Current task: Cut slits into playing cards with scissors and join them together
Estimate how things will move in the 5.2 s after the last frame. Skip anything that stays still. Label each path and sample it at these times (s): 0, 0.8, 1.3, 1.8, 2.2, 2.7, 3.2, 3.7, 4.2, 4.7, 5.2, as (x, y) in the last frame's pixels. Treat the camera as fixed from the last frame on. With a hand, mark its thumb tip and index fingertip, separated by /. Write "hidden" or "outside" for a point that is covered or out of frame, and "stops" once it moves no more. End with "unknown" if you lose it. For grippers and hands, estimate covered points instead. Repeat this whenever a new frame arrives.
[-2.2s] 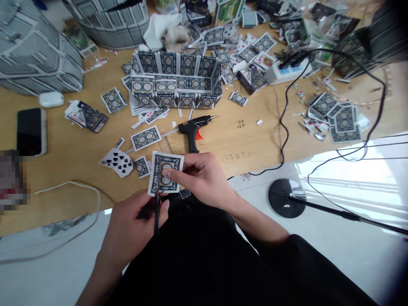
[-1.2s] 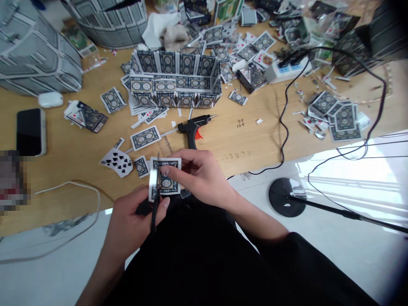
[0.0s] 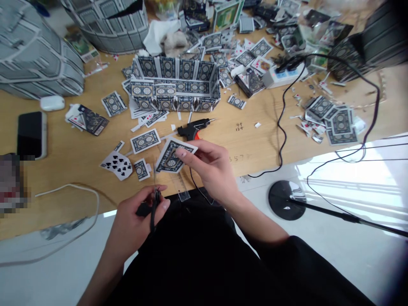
black-handled scissors: (154, 197) (122, 173) (120, 170) (149, 201) (158, 202) (158, 203) (157, 203) (157, 203) stops
ten of diamonds playing card: (175, 156) (154, 179) (152, 181) (167, 148) (164, 150) (164, 153) stops
left hand: (167, 198)/(165, 190) (146, 179)/(139, 172) (142, 176)/(136, 169) (158, 207)/(159, 196) (159, 208)/(163, 198) (160, 205)/(165, 196) (162, 209)/(168, 199) (166, 209)/(168, 199) (166, 210)/(169, 200) (166, 210)/(169, 203) (166, 208)/(168, 206)
right hand: (175, 151)/(178, 150) (148, 198)/(160, 189) (159, 204)/(163, 195) (167, 172)/(174, 166) (161, 180)/(171, 168) (162, 181)/(171, 170) stops

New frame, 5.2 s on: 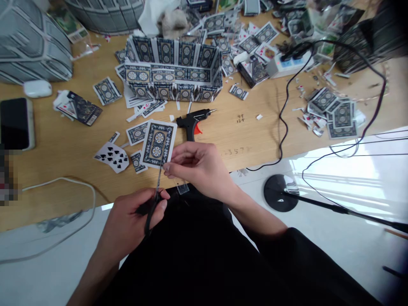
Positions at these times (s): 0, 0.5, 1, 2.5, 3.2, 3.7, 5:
black-handled scissors: (157, 193) (158, 190) (158, 191) (156, 184) (111, 177) (103, 173) (143, 187)
ten of diamonds playing card: (159, 144) (160, 143) (159, 147) (157, 145) (151, 165) (144, 167) (158, 162)
narrow playing card strip: hidden hidden hidden (167, 143) (159, 159) (162, 141) (149, 137)
left hand: (164, 201)/(166, 199) (165, 198)/(168, 199) (166, 200)/(169, 194) (167, 192)/(169, 188) (134, 177)/(132, 168) (135, 178)/(123, 169) (158, 190)/(153, 182)
right hand: (159, 173)/(167, 163) (159, 171)/(168, 161) (159, 175)/(165, 163) (158, 165)/(166, 156) (151, 185)/(165, 174) (159, 160)/(164, 153) (171, 168)/(153, 165)

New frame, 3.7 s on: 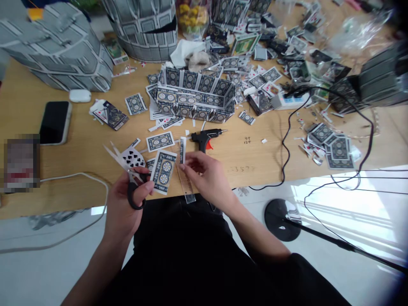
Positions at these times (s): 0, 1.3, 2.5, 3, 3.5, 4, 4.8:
black-handled scissors: (129, 173) (159, 189) (166, 193) stops
ten of diamonds playing card: (163, 172) (180, 169) (187, 168) (186, 170) (184, 172) stops
left hand: (154, 181)/(145, 171) (173, 194)/(168, 187) (165, 199)/(168, 192) (165, 199)/(168, 192) stops
right hand: (177, 167)/(181, 162) (189, 175)/(177, 170) (182, 174)/(192, 152) (182, 175)/(191, 153) (180, 178)/(188, 156) (181, 178)/(189, 156) (179, 180)/(185, 158)

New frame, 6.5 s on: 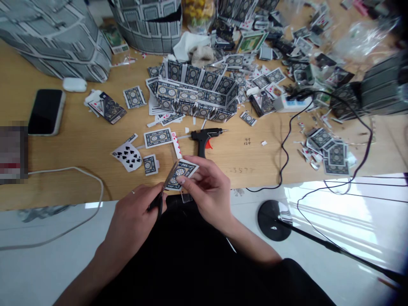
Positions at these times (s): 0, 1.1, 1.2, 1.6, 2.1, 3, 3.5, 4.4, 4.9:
black-handled scissors: (163, 190) (163, 189) (163, 189) (161, 189) (163, 190) (166, 191) (157, 187) (150, 168) (153, 168)
ten of diamonds playing card: (180, 174) (179, 175) (179, 175) (177, 176) (179, 178) (182, 178) (178, 179) (191, 181) (203, 193)
left hand: (162, 193)/(167, 187) (161, 194)/(166, 187) (161, 193)/(165, 186) (160, 195)/(162, 186) (160, 194)/(163, 188) (163, 194)/(167, 189) (158, 190)/(158, 181) (151, 174)/(144, 177) (152, 178)/(148, 168)
right hand: (177, 180)/(183, 159) (176, 179)/(181, 160) (176, 180)/(181, 161) (174, 182)/(179, 163) (176, 177)/(181, 169) (178, 178)/(184, 170) (178, 176)/(187, 170) (190, 173)/(194, 165) (201, 181)/(200, 173)

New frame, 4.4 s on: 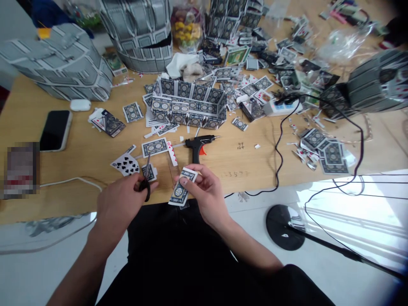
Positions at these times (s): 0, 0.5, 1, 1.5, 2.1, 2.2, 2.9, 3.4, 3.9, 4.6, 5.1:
black-handled scissors: (147, 176) (149, 177) (140, 168) stops
ten of diamonds playing card: (183, 187) (194, 197) (186, 194) (183, 184) (178, 181) (178, 176) (171, 178) (170, 179) (162, 177) (166, 183) (165, 185)
jack of diamonds playing card: (155, 147) (155, 147) (155, 147) (156, 145) (155, 148) (166, 159) (174, 179) (172, 181) (165, 185) stops
left hand: (149, 183)/(143, 186) (150, 186)/(147, 177) (138, 165)/(141, 166) (145, 155)/(153, 151) (147, 157)/(145, 158) (157, 169)/(154, 168) (164, 180)/(162, 178) (164, 181)/(158, 176) (154, 182)/(153, 180) (144, 183)/(151, 186) (156, 181)/(155, 193)
right hand: (181, 179)/(186, 171) (191, 186)/(192, 179) (187, 186)/(193, 183) (185, 180)/(194, 181) (185, 178)/(192, 172) (184, 176)/(191, 169) (174, 181)/(180, 173) (177, 180)/(175, 175) (168, 197)/(170, 179) (167, 187)/(167, 179) (171, 180)/(168, 180)

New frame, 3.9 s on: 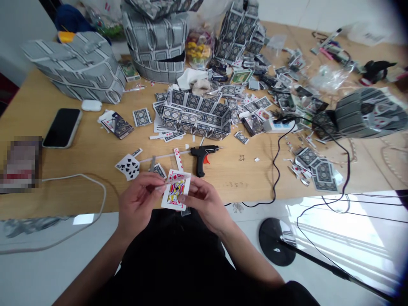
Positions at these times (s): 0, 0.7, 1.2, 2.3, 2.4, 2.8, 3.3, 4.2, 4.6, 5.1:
ten of diamonds playing card: (171, 182) (175, 188) stops
left hand: (163, 187)/(162, 185) (152, 187)/(160, 191) (164, 186)/(161, 197) (165, 187)/(160, 199) (165, 187)/(160, 199) (164, 186)/(159, 202) (165, 188)/(161, 200) stops
right hand: (177, 202)/(178, 184) (177, 193)/(176, 185) (180, 186)/(176, 186) (180, 188)/(176, 187) (179, 189)/(176, 187) (179, 191)/(175, 187) (181, 187)/(175, 187) (181, 188)/(175, 188) stops

